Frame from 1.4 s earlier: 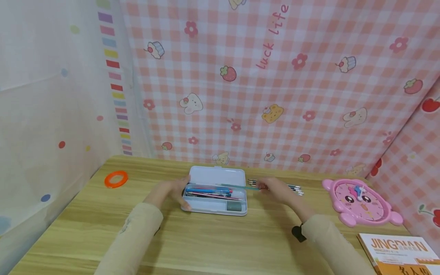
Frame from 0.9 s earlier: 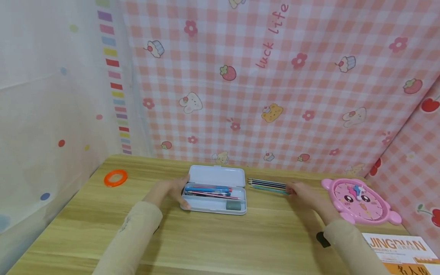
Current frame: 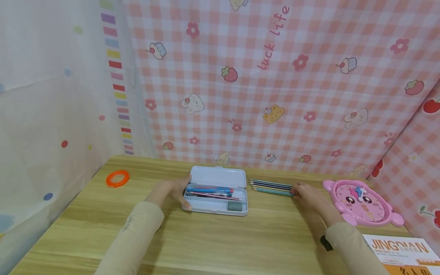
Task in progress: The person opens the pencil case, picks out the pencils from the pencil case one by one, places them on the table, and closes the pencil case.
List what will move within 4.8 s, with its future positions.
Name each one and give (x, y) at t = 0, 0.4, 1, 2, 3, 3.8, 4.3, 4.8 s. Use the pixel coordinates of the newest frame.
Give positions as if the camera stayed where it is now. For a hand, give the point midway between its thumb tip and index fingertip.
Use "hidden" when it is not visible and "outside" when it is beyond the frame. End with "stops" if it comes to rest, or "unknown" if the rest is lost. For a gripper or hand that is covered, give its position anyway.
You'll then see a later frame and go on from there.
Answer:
red pencil: (215, 197) (215, 197) (215, 197) (215, 195) (277, 189) (281, 197) (281, 196) (284, 198)
right hand: (289, 194) (278, 192) (236, 193) (232, 194) (287, 192) (290, 197) (287, 196) (255, 184)

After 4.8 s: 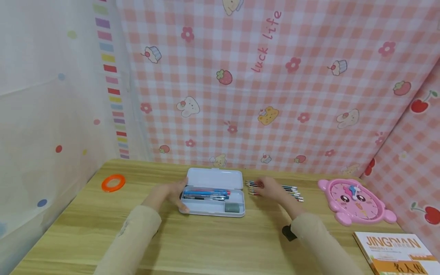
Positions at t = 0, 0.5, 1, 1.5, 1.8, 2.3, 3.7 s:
left hand: (189, 191) (188, 189) (188, 188) (190, 190) (190, 190) (186, 173) unknown
right hand: (252, 185) (238, 176) (240, 179) (240, 168) stops

